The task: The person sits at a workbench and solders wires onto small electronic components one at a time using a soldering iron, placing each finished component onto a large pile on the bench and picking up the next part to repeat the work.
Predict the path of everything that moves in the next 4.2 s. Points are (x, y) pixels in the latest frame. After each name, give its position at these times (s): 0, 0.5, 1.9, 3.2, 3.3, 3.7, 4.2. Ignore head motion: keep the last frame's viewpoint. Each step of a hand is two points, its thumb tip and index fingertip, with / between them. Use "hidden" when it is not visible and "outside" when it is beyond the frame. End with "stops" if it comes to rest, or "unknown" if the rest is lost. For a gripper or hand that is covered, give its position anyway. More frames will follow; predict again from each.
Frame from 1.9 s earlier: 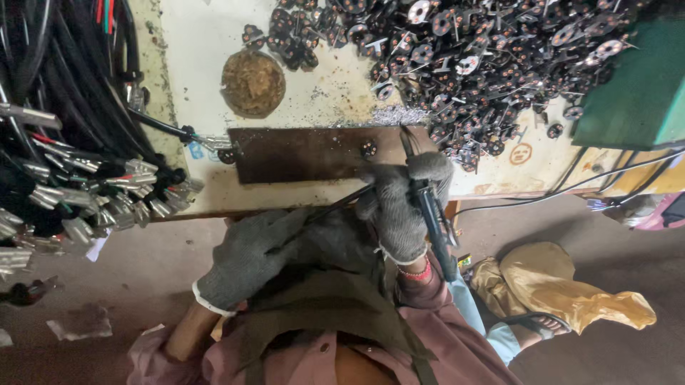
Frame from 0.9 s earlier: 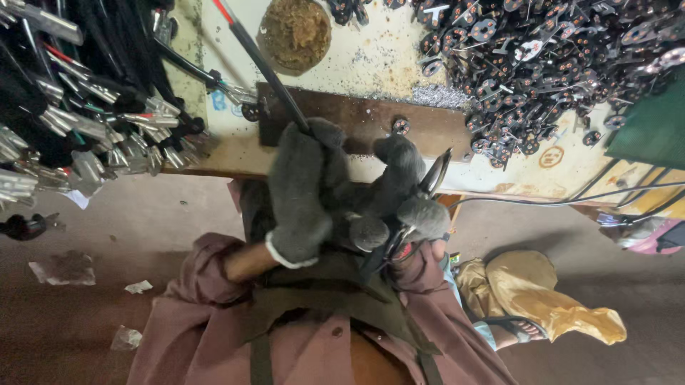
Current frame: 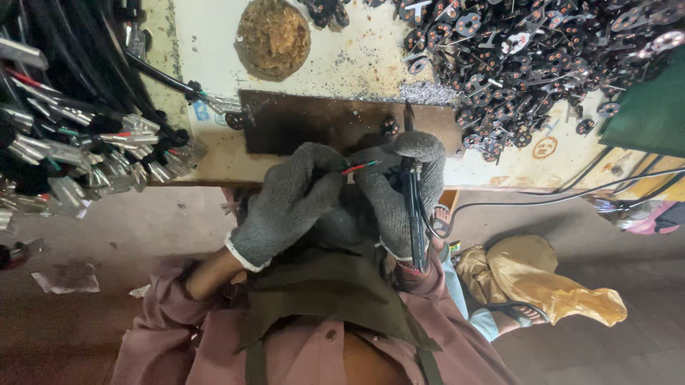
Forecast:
soldering iron: (412, 190) (398, 203) (416, 181) (397, 200) (397, 200) (394, 203) (390, 203)
black cable with red and green wires: (340, 173) (335, 165) (307, 141) (227, 182) stops
small round black switch component: (391, 126) (391, 126) (379, 133) (345, 128) stops
left hand: (333, 180)/(335, 169) (329, 178)/(332, 162) (302, 140)/(294, 133) (335, 145)/(332, 133) stops
right hand: (363, 175)/(399, 152) (392, 179)/(379, 159) (385, 143)/(405, 133) (381, 189)/(387, 176) (379, 189)/(386, 177) (373, 187)/(378, 178) (366, 190)/(375, 177)

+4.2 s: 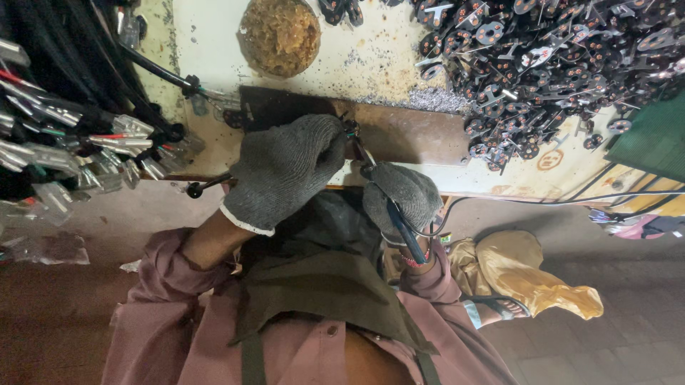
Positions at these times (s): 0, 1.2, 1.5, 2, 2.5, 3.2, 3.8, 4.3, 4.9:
soldering iron: (390, 203) (393, 198) (392, 198) (394, 199) (394, 198) (399, 197) (423, 192) (430, 190) (437, 180)
black cable with red and green wires: (227, 178) (233, 172) (234, 171) (233, 171) (234, 171) (233, 172) (238, 165) (247, 168) (237, 184)
small round black switch component: (349, 127) (350, 122) (351, 121) (352, 125) (352, 125) (354, 131) (360, 134) (365, 141) (362, 128)
left hand: (340, 147)/(335, 134) (346, 137)/(337, 141) (348, 137)/(338, 140) (347, 141)/(337, 145) (346, 141)/(335, 149) (346, 146)/(335, 152) (356, 145)/(347, 145) (363, 154)/(353, 153) (358, 141)/(351, 135)
right hand: (366, 188)/(377, 176) (369, 182)/(374, 169) (369, 185)/(377, 171) (370, 186)/(379, 173) (401, 169)/(391, 172) (375, 184)/(383, 172) (419, 193)/(415, 185) (401, 168)/(406, 158) (398, 153)/(425, 144)

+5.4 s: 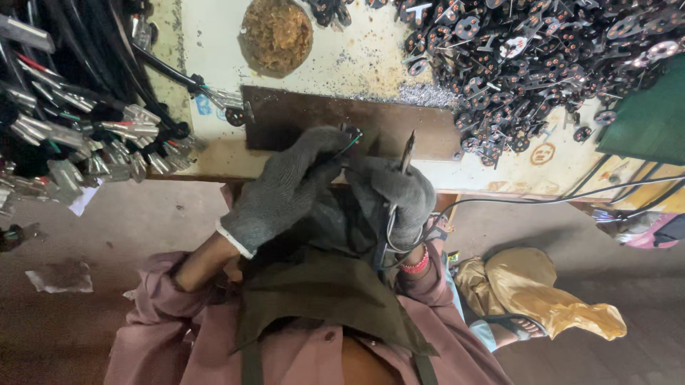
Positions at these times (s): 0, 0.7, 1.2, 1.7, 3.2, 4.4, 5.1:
soldering iron: (394, 203) (409, 185) (410, 187) (406, 182) (410, 187) (391, 177) (387, 210)
black cable with red and green wires: (326, 158) (342, 156) (344, 154) (340, 158) (290, 128) (234, 186) (234, 185)
small round black switch component: (354, 134) (350, 125) (354, 131) (344, 122) (294, 96) (354, 138) (350, 139)
left hand: (338, 169)/(338, 143) (339, 170)/(337, 160) (337, 177)/(338, 172) (332, 163)/(328, 157) (298, 149)/(292, 144) (343, 147)/(336, 141) (341, 149)/(334, 146)
right hand: (356, 173)/(361, 169) (361, 171)/(399, 149) (359, 180)/(400, 150) (380, 170)/(401, 150) (370, 158)/(393, 150) (353, 155)/(367, 132) (365, 199)/(370, 186)

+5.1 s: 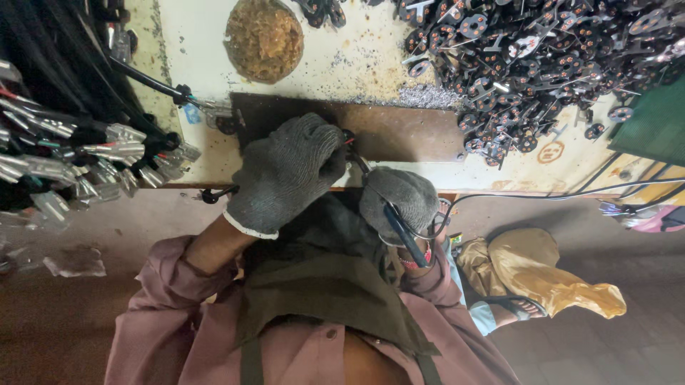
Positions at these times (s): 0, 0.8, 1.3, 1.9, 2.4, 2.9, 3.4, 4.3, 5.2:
soldering iron: (387, 209) (380, 207) (381, 208) (389, 203) (391, 206) (454, 148) (437, 185) (442, 199) (433, 182)
black cable with red and green wires: (229, 190) (233, 190) (234, 190) (230, 193) (233, 191) (210, 190) (208, 192) (222, 192) (326, 168)
small round black switch component: (348, 138) (348, 136) (348, 138) (348, 138) (348, 143) (316, 127) (315, 129) (358, 139) (394, 157)
left hand: (339, 149)/(331, 147) (344, 151)/(338, 143) (346, 158)/(337, 148) (343, 151)/(334, 151) (343, 155)/(332, 153) (307, 136)/(301, 138) (309, 136)/(303, 135) (350, 150)/(340, 147) (316, 176)/(316, 150)
right hand: (365, 196)/(370, 185) (363, 185)/(367, 185) (360, 194)/(374, 184) (366, 194)/(374, 183) (386, 197)/(389, 187) (431, 125)/(438, 117) (387, 141)/(421, 132) (421, 162)/(427, 148) (429, 150)/(434, 146)

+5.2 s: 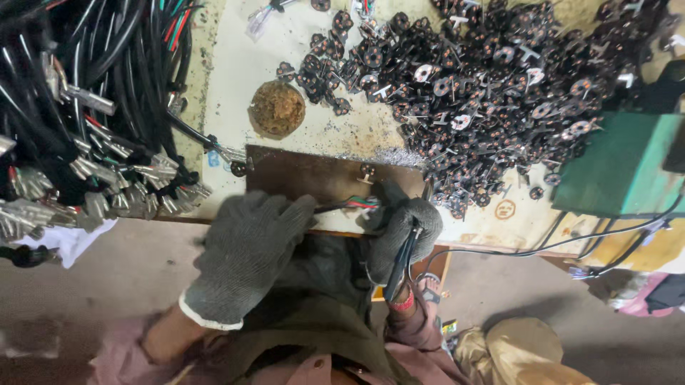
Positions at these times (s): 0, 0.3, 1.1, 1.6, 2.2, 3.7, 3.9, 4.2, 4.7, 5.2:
soldering iron: (410, 237) (417, 199) (395, 232) (415, 227) (418, 245) (403, 248) (388, 247) (395, 244) (401, 243) (392, 221)
black cable with red and green wires: (177, 122) (177, 122) (175, 125) (316, 246) (294, 255) (335, 226) (323, 213) (338, 252) (340, 221) (244, 152)
left hand: (307, 217)/(309, 194) (418, 282)/(455, 234) (197, 144)/(204, 133) (257, 285)/(263, 288) (255, 284)/(285, 277) (330, 231)/(328, 220) (319, 222)/(325, 213) (331, 241)/(331, 241) (334, 229)/(332, 223) (268, 145)/(258, 149)
right hand: (405, 210)/(409, 207) (398, 217)/(404, 212) (385, 208)/(392, 201) (400, 209)/(397, 200) (385, 212)/(401, 208) (347, 230)/(365, 211) (343, 237)/(375, 205) (346, 244)/(378, 208) (360, 222)/(372, 212) (362, 191)/(386, 182)

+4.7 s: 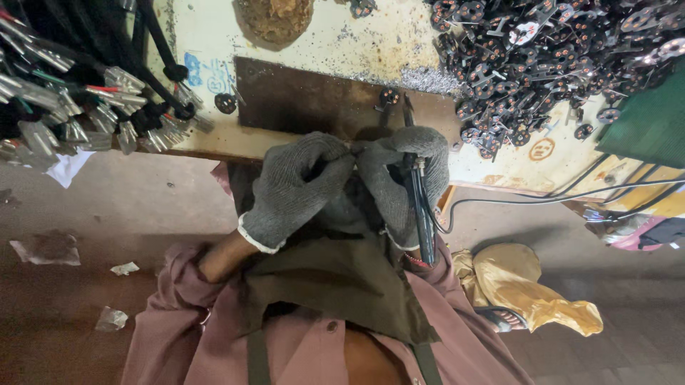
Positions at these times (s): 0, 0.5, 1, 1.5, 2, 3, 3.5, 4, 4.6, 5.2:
soldering iron: (418, 182) (414, 158) (398, 156) (401, 187) (405, 184) (401, 186) (389, 191) (392, 184) (391, 185) (475, 228)
black cable with red and green wires: (351, 155) (232, 64) (327, 123) (240, 171) (244, 168) (239, 173) (239, 169) (238, 173) (238, 174) (228, 168)
small round black switch component: (389, 98) (385, 97) (359, 108) (358, 108) (359, 106) (360, 106) (361, 110) (361, 104) (359, 105) (340, 115)
left hand: (344, 165)/(342, 158) (264, 54)/(250, 59) (320, 128)/(312, 117) (351, 126)/(342, 123) (354, 127)/(349, 118) (356, 132)/(354, 117) (355, 139)/(351, 122) (356, 128)/(352, 118) (354, 133)/(351, 117) (341, 125)/(334, 123)
right hand: (373, 156)/(387, 145) (380, 120)/(411, 110) (366, 130)/(392, 117) (384, 176)/(393, 159) (384, 167)/(395, 154) (383, 172)/(391, 157) (366, 170)/(381, 162) (375, 165)/(385, 159) (377, 165)/(387, 159) (451, 196)/(456, 167)

